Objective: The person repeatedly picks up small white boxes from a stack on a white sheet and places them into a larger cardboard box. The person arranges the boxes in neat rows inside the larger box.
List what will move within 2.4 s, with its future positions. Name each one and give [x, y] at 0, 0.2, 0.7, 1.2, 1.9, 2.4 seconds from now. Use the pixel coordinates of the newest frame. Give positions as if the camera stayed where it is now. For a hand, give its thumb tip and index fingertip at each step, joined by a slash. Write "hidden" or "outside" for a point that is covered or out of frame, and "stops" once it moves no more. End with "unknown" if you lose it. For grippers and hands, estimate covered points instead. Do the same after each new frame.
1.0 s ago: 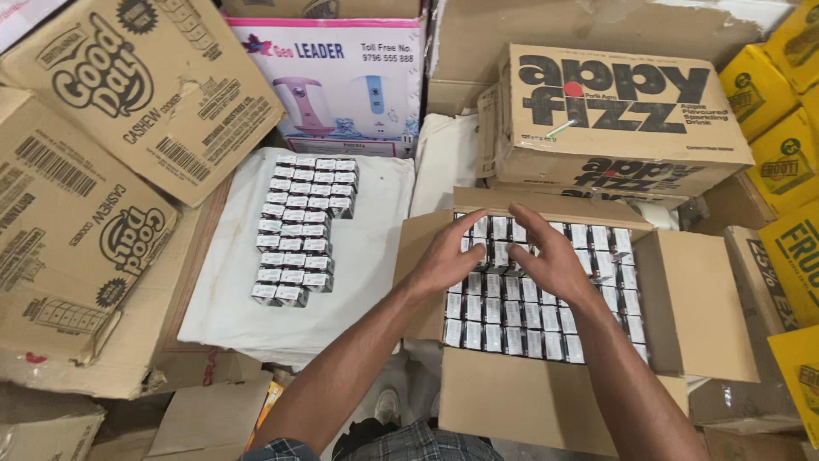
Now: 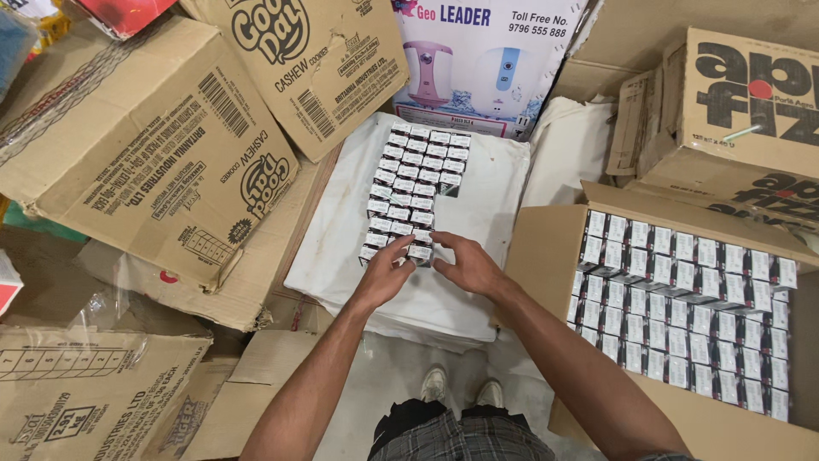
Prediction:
small white-topped black drink carton: [420, 254] [421, 254] [416, 263] [423, 263] [467, 243] [567, 249]
left hand: [412, 265]/[415, 236] [406, 273]/[409, 243] [410, 271]/[414, 243] [413, 275]/[417, 247] [451, 252]/[458, 221] [568, 256]/[575, 228]
right hand: [437, 260]/[431, 233] [428, 264]/[422, 238] [419, 271]/[413, 249] [420, 273]/[418, 250] [475, 244]/[477, 223] [596, 254]/[602, 234]

